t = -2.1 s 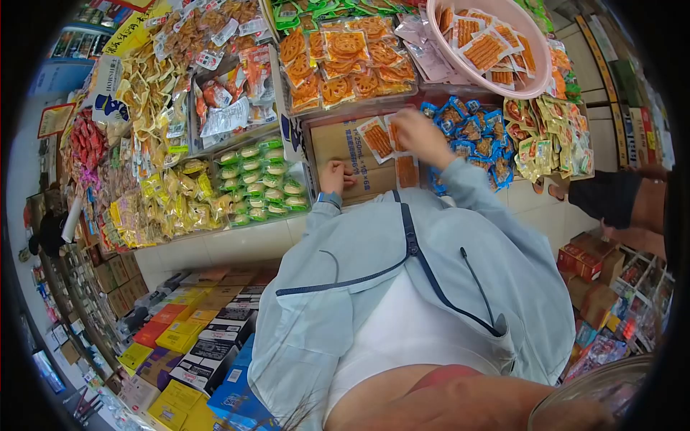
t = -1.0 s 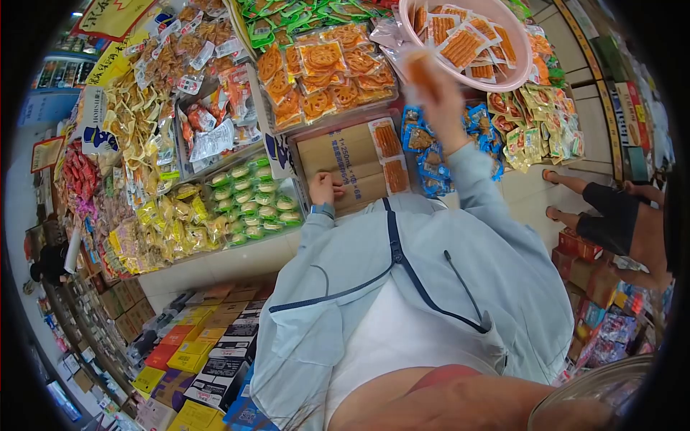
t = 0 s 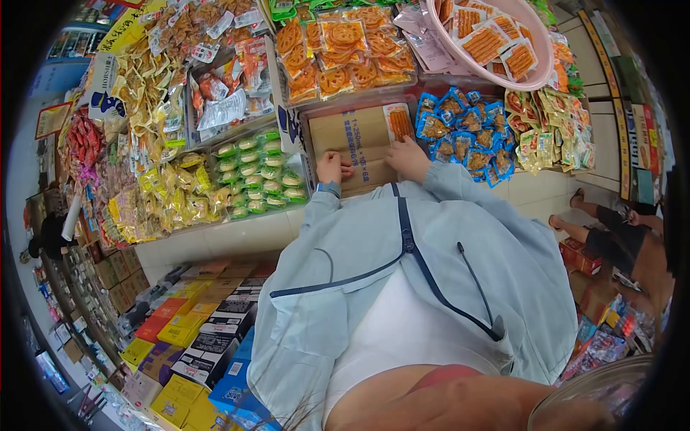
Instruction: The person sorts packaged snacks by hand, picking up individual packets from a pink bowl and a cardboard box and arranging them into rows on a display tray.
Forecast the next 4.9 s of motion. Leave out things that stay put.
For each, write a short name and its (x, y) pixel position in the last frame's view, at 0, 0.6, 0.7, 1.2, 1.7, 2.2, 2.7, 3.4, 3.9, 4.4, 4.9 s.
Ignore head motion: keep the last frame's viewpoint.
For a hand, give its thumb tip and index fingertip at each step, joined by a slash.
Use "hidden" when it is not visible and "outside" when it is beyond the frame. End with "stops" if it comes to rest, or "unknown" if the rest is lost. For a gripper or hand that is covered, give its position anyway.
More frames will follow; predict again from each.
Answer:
orange snack stick packet: (484, 44) (484, 44) (484, 44) (484, 44) (484, 44) (484, 44) (484, 44) (484, 44) (493, 35) (352, 140) (322, 132)
orange snack stick packet: (404, 162) (401, 135) (403, 136) (383, 103) (525, 43) stops
orange snack stick packet: (399, 123) (403, 110) (404, 111) (387, 106) hidden hidden hidden hidden hidden hidden hidden
left hand: (337, 153)/(341, 155) (336, 153)/(340, 154) (336, 153)/(340, 154) (336, 153)/(340, 155) (337, 152)/(340, 154) (337, 154)/(341, 156) (337, 153)/(340, 156) (461, 79)/(456, 61) (488, 50)/(472, 37) (355, 149)/(338, 147) (335, 144)/(323, 132)
right hand: (398, 165)/(393, 162) (387, 125)/(386, 124) (391, 125)/(388, 124) (393, 116)/(396, 97) (521, 48)/(537, 45) (491, 89)/(502, 70) (477, 151)/(490, 133) (471, 149)/(485, 129) (483, 137)/(488, 115) (487, 131)/(490, 109) (526, 85)/(538, 65)

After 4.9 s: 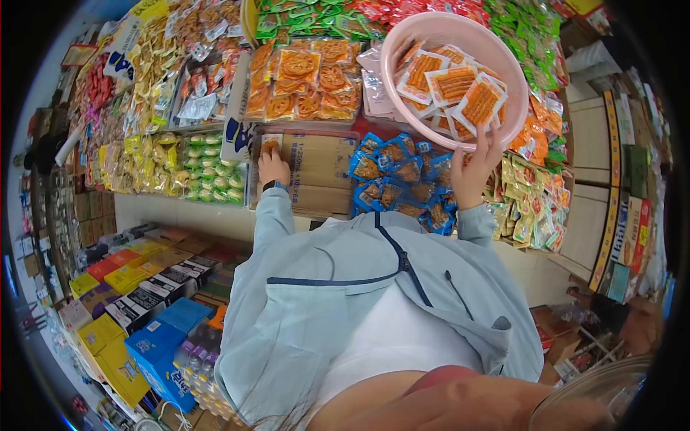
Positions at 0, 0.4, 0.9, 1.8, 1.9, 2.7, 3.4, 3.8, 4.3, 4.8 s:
orange snack stick packet: (473, 113) (473, 113) (473, 113) (473, 113) (473, 113) (473, 113) (474, 106) (444, 141) (301, 187) (301, 188)
orange snack stick packet: (480, 102) (483, 98) (314, 172) (269, 177) (268, 176) (262, 183) stops
orange snack stick packet: hidden hidden (476, 105) (476, 103) (476, 101) (294, 182) (284, 182) (283, 181) (279, 186) (279, 186)
left hand: (281, 161)/(274, 147) (331, 166)/(317, 146) (313, 174)/(310, 158) (274, 183)/(266, 169) (278, 183)/(264, 167) (295, 187)/(282, 178) (288, 187)/(275, 175) (291, 184)/(275, 176) (299, 186)/(296, 167) (296, 188)/(297, 173)
right hand: (461, 145)/(478, 124) (480, 125)/(483, 109) (357, 200)/(347, 191) (464, 125)/(476, 101) (470, 124)/(477, 103) (367, 204)/(360, 195) (458, 123)/(475, 97) (437, 142)/(440, 120) (368, 188)/(361, 175) (449, 125)/(462, 99)

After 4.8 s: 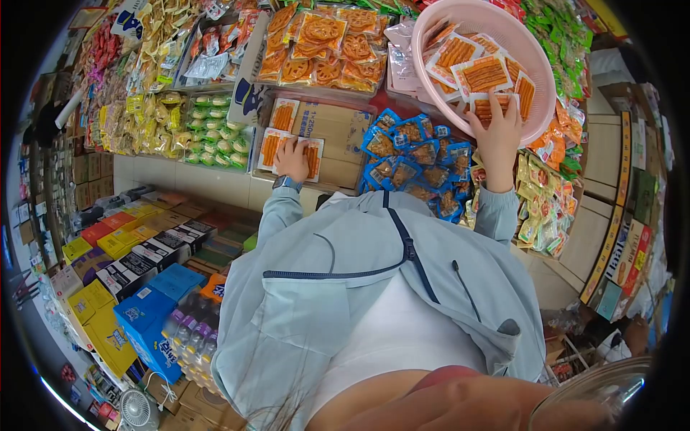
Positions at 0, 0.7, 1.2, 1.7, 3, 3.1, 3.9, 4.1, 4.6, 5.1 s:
orange snack stick packet: (494, 108) (342, 161) (339, 162) (343, 166) stops
orange snack stick packet: (483, 74) (483, 74) (483, 74) (482, 79) (503, 75) (503, 75) (382, 142) (379, 154) (353, 137) (350, 134)
left hand: (303, 157)/(306, 142) (318, 159)/(316, 144) (345, 171)/(341, 145) (345, 176)/(347, 154) (339, 167)/(342, 149) (337, 168)/(340, 151) (350, 165)/(350, 148) (345, 176)/(347, 156) (345, 181)/(349, 165) (350, 165)/(348, 143)
right hand: (475, 113)/(493, 89) (347, 182)/(335, 159) (391, 130)/(384, 118) (465, 87)/(485, 60) (502, 91)/(515, 72) (498, 96)/(513, 76) (396, 157)/(376, 129) (389, 157)/(372, 132) (348, 143)/(347, 127) (367, 148)/(359, 139)

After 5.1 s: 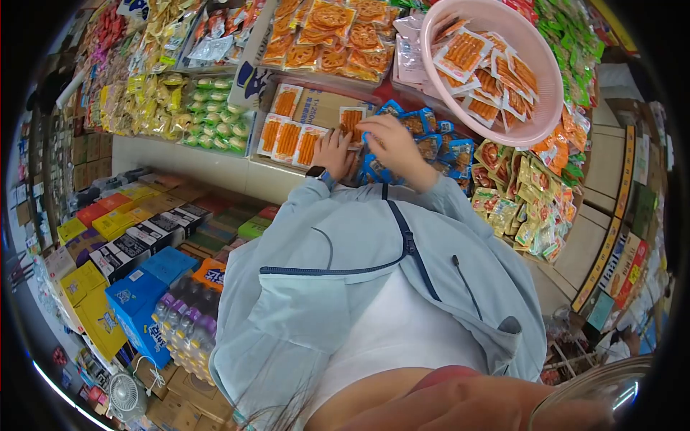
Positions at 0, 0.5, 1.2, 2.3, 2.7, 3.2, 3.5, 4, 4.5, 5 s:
orange snack stick packet: (520, 73) (519, 72) (505, 85) (327, 133) (339, 107) (336, 111) stops
orange snack stick packet: hidden hidden (507, 89) (382, 163) (380, 168) (374, 167) (372, 146) (308, 113) (315, 104) (314, 103)
left hand: (350, 155)/(349, 133) (354, 157)/(354, 132) (354, 155)/(346, 130) (316, 117)/(315, 117) (350, 100)/(339, 94) (342, 129)/(334, 107) (359, 147)/(359, 140) (302, 111)/(297, 103) (314, 113)/(312, 93) (324, 119)/(315, 99)
right hand: (369, 138)/(361, 128) (501, 87)/(523, 71) (522, 102)/(526, 90) (384, 168)/(384, 149) (382, 174)/(380, 154) (376, 172)/(374, 153) (373, 168)/(373, 138) (392, 152)/(382, 140) (511, 110)/(518, 96) (512, 106)/(518, 96)

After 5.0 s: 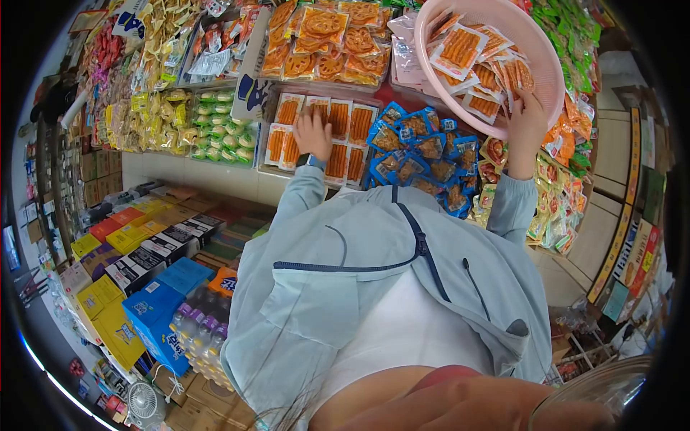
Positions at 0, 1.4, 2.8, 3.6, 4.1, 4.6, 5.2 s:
orange snack stick packet: (517, 78) (292, 105) (298, 113) stops
orange snack stick packet: hidden (510, 81) (506, 78) (483, 95) (332, 158) stops
left hand: (328, 125)/(317, 107) (297, 113)/(282, 102) (345, 141)/(330, 117) (342, 141)/(326, 120) (335, 155)/(335, 155) (354, 164)/(344, 145) (353, 162)/(347, 142)
right hand: (513, 99)/(518, 89) (386, 189)/(381, 177) (502, 100)/(511, 78) (508, 109)/(506, 106) (377, 186)/(371, 177) (478, 124)/(473, 115) (492, 99)/(502, 81)

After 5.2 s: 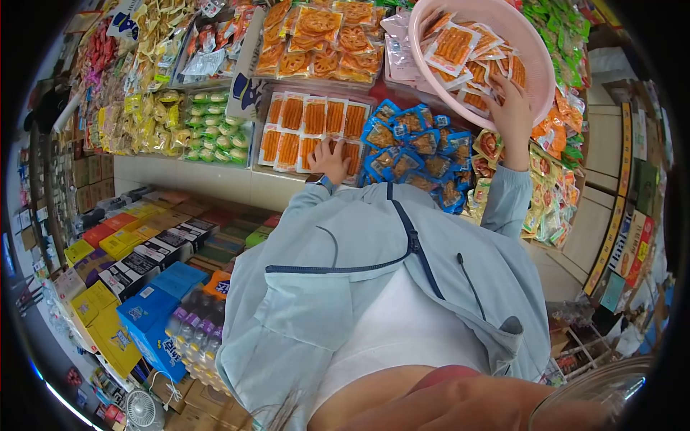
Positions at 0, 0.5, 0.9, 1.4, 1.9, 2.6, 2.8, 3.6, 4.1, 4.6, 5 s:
orange snack stick packet: (499, 78) (490, 99) (337, 119) (333, 116) (333, 116) (333, 116) hidden hidden hidden hidden hidden
orange snack stick packet: hidden hidden hidden (480, 74) (485, 73) (336, 136) (333, 121) stops
orange snack stick packet: (452, 46) (452, 46) (452, 46) (452, 46) (452, 46) (452, 46) (452, 46) (448, 44) (362, 141) (334, 169) (344, 161)
left hand: (347, 160)/(342, 140) (345, 160)/(342, 141) (334, 155)/(331, 139) (356, 157)/(351, 135) (357, 159)/(353, 136) (319, 150)/(316, 136) (324, 152)/(318, 136) (344, 156)/(338, 134) (323, 149)/(325, 145) (312, 151)/(327, 150) (337, 163)/(337, 144)
right hand: (485, 94)/(495, 76) (510, 108)/(511, 105) (346, 133)/(348, 126) (468, 97)/(468, 84) (478, 87)/(476, 70) (356, 128)/(354, 120) (353, 149)/(348, 143) (441, 63)/(436, 44) (383, 129)/(378, 124) (344, 185)/(336, 173) (354, 162)/(349, 151)

